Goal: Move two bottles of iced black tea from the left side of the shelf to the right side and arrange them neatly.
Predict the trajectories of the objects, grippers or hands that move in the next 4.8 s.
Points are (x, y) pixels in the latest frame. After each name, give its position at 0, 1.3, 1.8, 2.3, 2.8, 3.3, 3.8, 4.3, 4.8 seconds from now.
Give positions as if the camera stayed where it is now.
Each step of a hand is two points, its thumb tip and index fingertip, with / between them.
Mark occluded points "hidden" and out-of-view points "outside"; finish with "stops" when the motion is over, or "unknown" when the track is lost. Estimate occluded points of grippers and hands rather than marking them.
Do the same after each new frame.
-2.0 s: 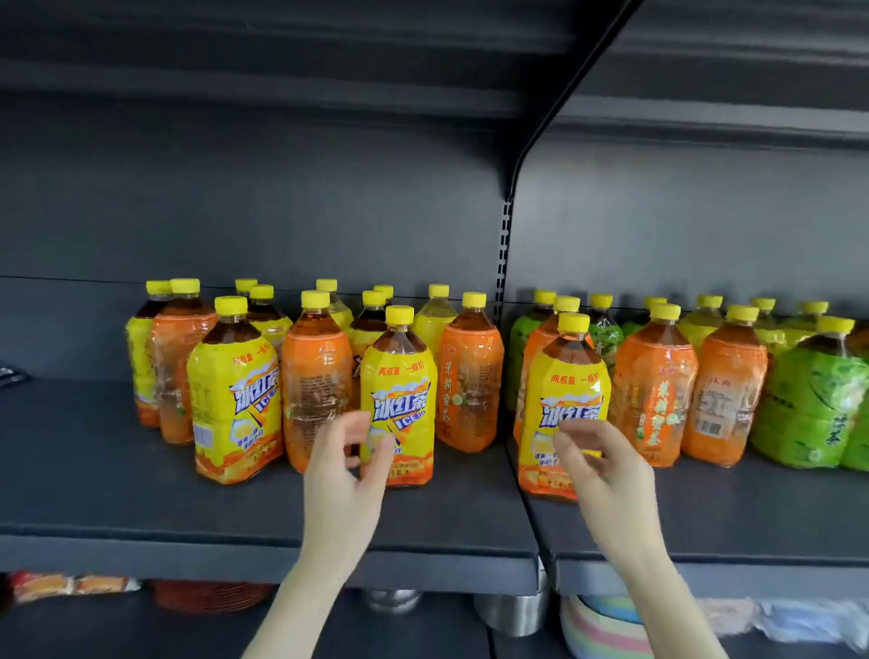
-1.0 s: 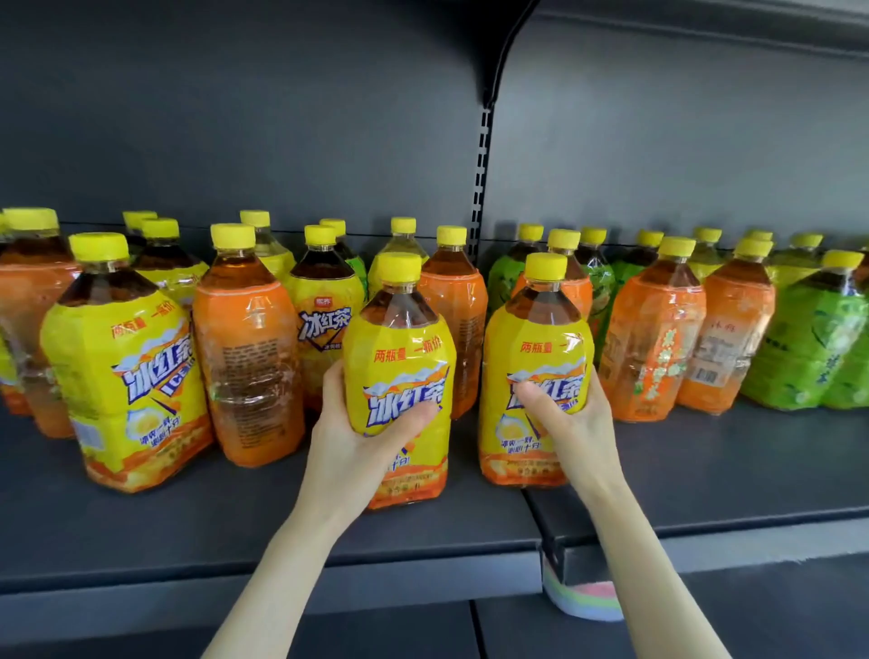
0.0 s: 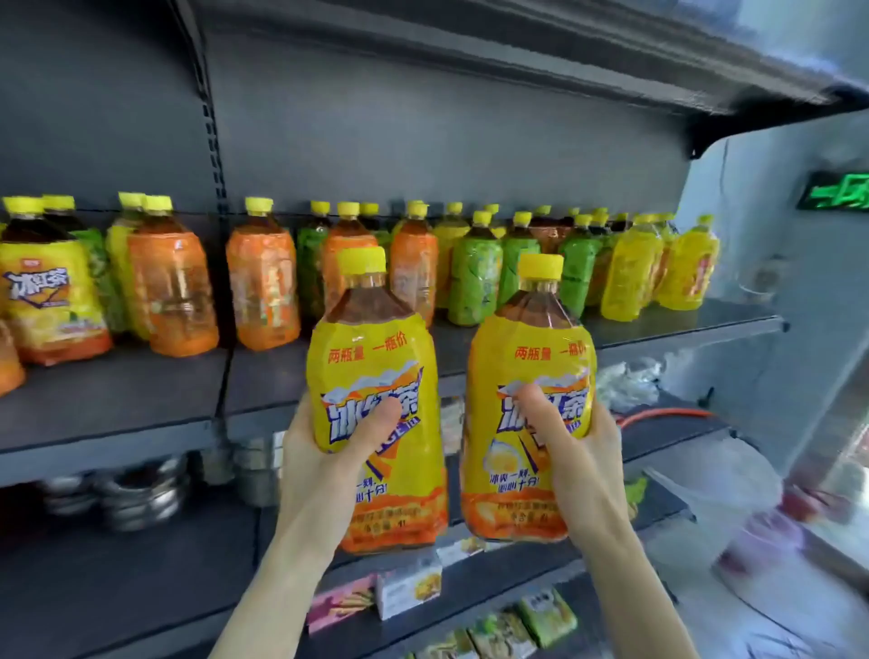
iced black tea bottle, yellow label: (376, 414) (858, 309) (810, 279) (767, 266) (758, 267) (734, 263) (696, 257) (703, 236) (703, 236)
iced black tea bottle, yellow label: (528, 408) outside (848, 284) (786, 268) (787, 268) (779, 269) (770, 265) (768, 265) (736, 263)
left hand: (412, 409)/(380, 365) outside/(839, 292) (820, 274)/(784, 262) (771, 264)/(746, 257) (759, 267)/(727, 261) (732, 265)/(707, 256) (693, 257)/(671, 251) (708, 257)/(687, 254) (735, 284)/(715, 262)
right hand: (518, 394)/(522, 379) outside (849, 274)/(832, 280) (789, 260)/(768, 264) (785, 265)/(772, 263) (775, 265)/(768, 263) (772, 261)/(755, 260) (767, 263)/(757, 259) (740, 263)/(726, 261)

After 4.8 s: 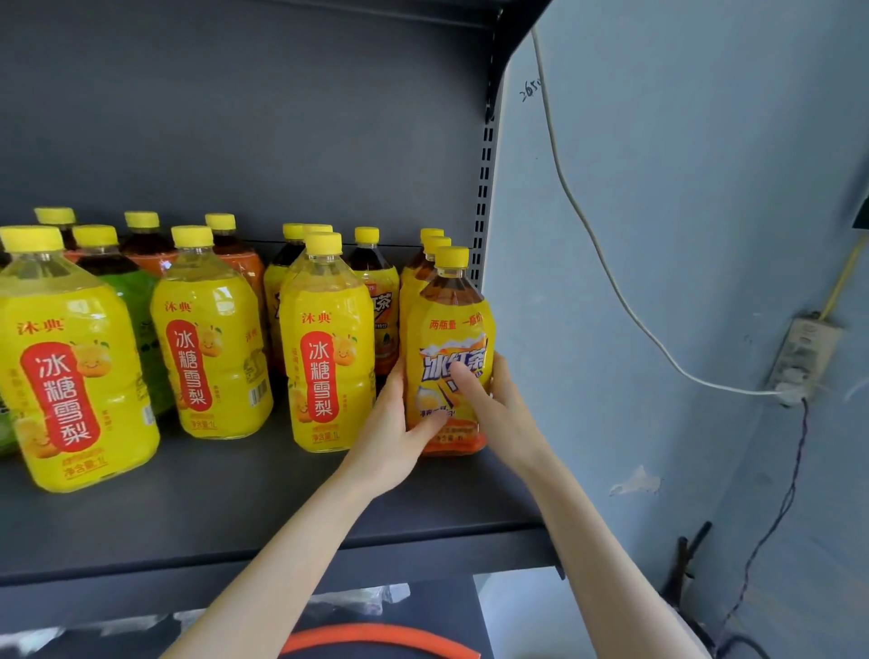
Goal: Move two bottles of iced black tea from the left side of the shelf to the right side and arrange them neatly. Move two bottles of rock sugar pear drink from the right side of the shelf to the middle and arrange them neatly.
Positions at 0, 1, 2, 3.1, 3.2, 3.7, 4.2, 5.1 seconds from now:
iced black tea bottle, yellow label: (449, 356) (443, 350) (442, 348) (486, 349) stops
yellow rock sugar pear drink bottle: (327, 349) (327, 349) (327, 349) (327, 352) (327, 354) (338, 353) (319, 390) (223, 426)
yellow rock sugar pear drink bottle: (295, 283) (295, 283) (295, 283) (295, 283) (295, 283) (309, 320) (266, 353) (3, 443)
left hand: (452, 406)/(425, 345) (448, 397)/(422, 343) (429, 402)/(409, 367) (261, 344)/(263, 320) (274, 336)/(270, 313) (306, 322)/(305, 308) (249, 364)/(266, 336) outside/(26, 375)
right hand: (449, 360)/(456, 346) (451, 358)/(450, 327) (456, 361)/(463, 345) (310, 341)/(356, 319) (306, 344)/(358, 322) (301, 343)/(377, 331) (278, 387)/(347, 358) (150, 420)/(244, 383)

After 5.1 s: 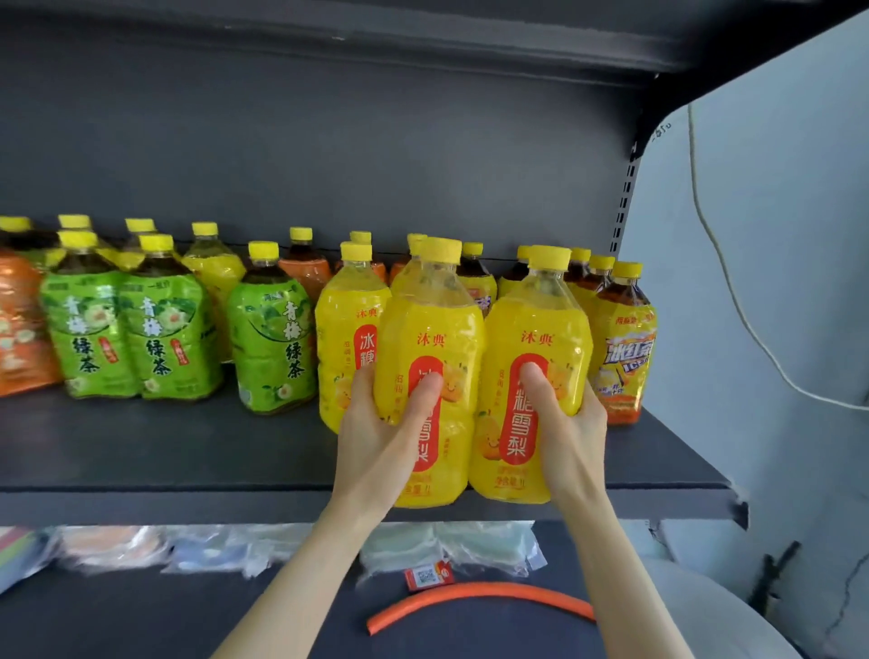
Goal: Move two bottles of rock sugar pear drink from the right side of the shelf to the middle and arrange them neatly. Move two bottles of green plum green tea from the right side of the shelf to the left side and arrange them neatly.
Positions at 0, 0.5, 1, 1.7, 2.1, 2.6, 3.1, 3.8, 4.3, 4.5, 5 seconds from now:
yellow rock sugar pear drink bottle: (531, 383) (184, 449) (3, 387) (7, 345) outside outside outside stops
yellow rock sugar pear drink bottle: (428, 380) outside outside outside outside outside outside stops
green plum green tea bottle: (168, 329) (168, 329) (168, 329) (168, 329) (168, 329) (168, 329) (168, 329) (158, 325) (134, 342) (117, 352) (38, 372)
left hand: (435, 370)/(406, 342) outside outside outside outside outside outside (43, 372)/outside (38, 363)/outside (14, 363)/(19, 349) outside/(3, 324)
right hand: (525, 370)/(529, 356) (129, 442)/(198, 409) outside/(20, 357) outside/(27, 322) outside/(44, 324) outside/(42, 319) (47, 347)/(80, 346) (120, 317)/(183, 264) (101, 334)/(155, 270) (67, 341)/(155, 284) (8, 331)/(71, 300)

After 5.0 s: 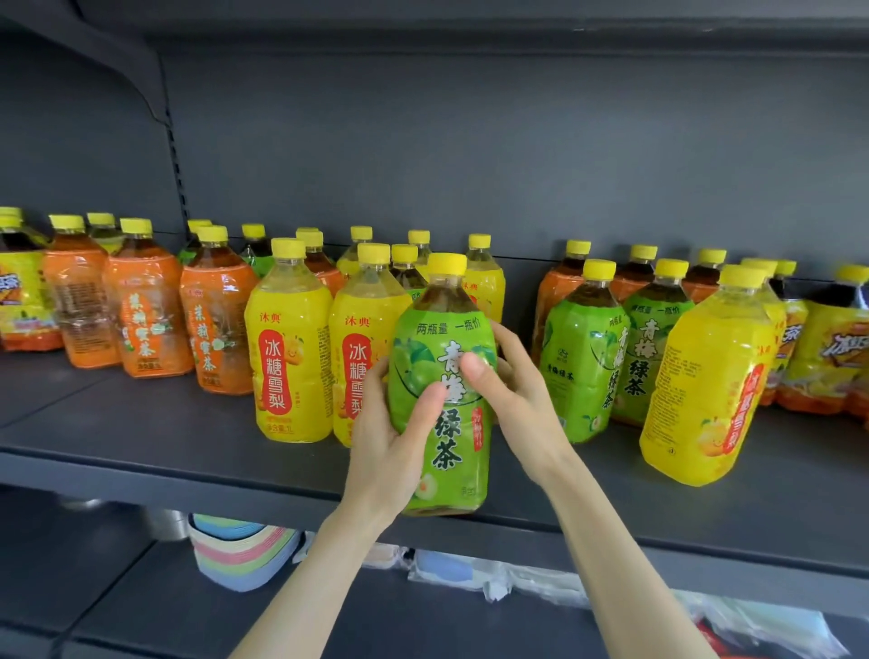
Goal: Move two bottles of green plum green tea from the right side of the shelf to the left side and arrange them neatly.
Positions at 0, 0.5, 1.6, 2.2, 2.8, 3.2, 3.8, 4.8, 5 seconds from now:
green plum green tea bottle: (443, 394) (324, 389) (425, 397) (448, 399) (185, 450) outside (36, 333) (60, 324) (55, 333)
green plum green tea bottle: (409, 283) (409, 283) (518, 384) (552, 398) (330, 429) (93, 402) (117, 335) (113, 333) (121, 336)
left hand: (443, 384)/(412, 343) (318, 374)/(289, 345) (431, 393)/(393, 351) (466, 407)/(422, 355) (142, 466)/(165, 401) outside outside/(12, 298) (10, 346)/(13, 312) outside
right hand: (454, 356)/(462, 321) (423, 281)/(433, 276) (504, 378)/(541, 350) (558, 385)/(589, 352) (286, 410)/(335, 370) (53, 375)/(73, 376) (75, 317)/(107, 301) (53, 335)/(148, 295) (105, 347)/(141, 330)

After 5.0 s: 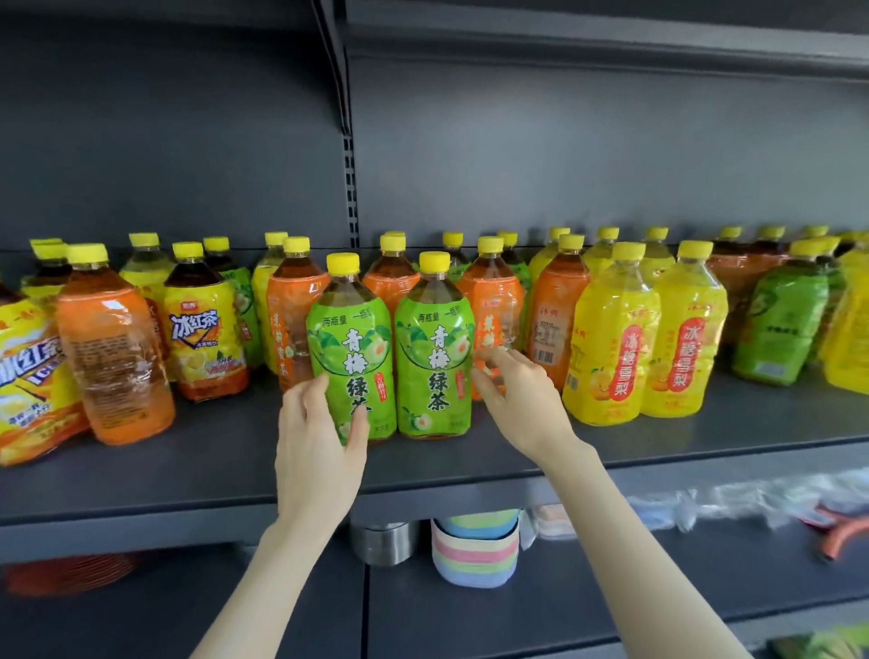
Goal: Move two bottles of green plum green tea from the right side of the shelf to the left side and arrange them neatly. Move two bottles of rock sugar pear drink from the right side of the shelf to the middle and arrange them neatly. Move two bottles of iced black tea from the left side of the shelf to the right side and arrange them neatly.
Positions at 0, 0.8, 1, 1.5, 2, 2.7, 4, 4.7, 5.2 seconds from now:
yellow rock sugar pear drink bottle: (683, 336) (683, 336) (683, 336) (693, 333) (747, 318) (702, 302) (715, 299) (732, 300) (732, 300)
yellow rock sugar pear drink bottle: (612, 342) (612, 342) (612, 342) (618, 338) (681, 327) (641, 306) (648, 305) stops
left hand: (359, 408)/(329, 378) (672, 403)/(662, 394) (668, 374)/(608, 346) (642, 356)/(583, 327) (703, 342)/(634, 314) (658, 312)/(596, 297) (652, 324)/(598, 297) (645, 348)/(612, 325) (807, 384)/(737, 373)
right hand: (470, 365)/(476, 346) (759, 395)/(744, 390) (729, 367)/(719, 358) (707, 345)/(684, 315) (745, 326)/(721, 307) (690, 307)/(696, 287) (679, 326)/(699, 291) (694, 340)/(703, 315) (802, 359)/(778, 347)

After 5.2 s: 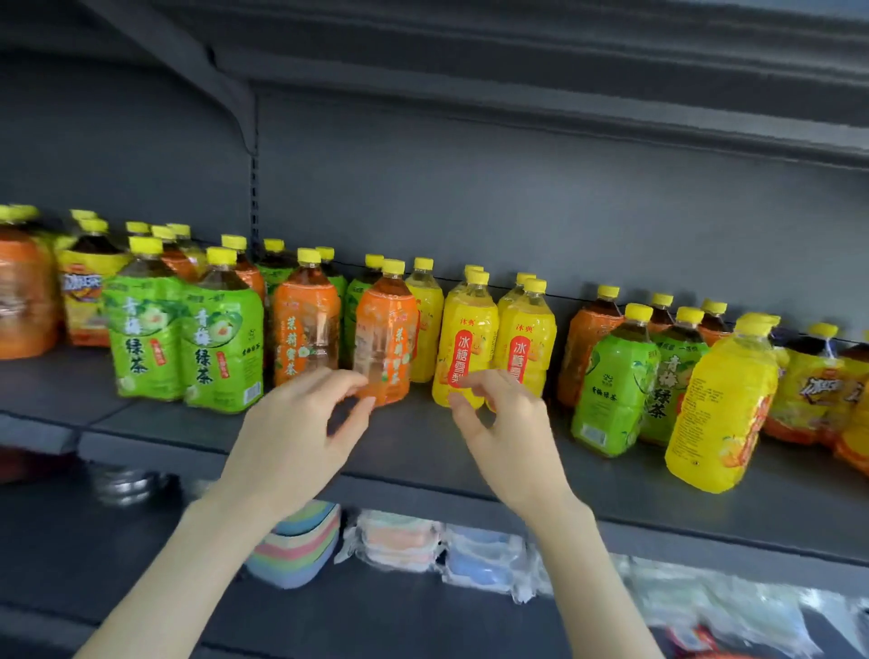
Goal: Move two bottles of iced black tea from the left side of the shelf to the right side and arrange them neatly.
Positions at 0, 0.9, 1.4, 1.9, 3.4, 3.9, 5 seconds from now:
iced black tea bottle, lemon label: (92, 288) (92, 288) (92, 288) (92, 288) (41, 293) outside outside
left hand: (374, 399)/(370, 388) outside outside outside outside outside outside
right hand: (453, 391)/(455, 380) outside outside outside/(47, 256) (20, 281)/(72, 276) outside/(6, 277) outside

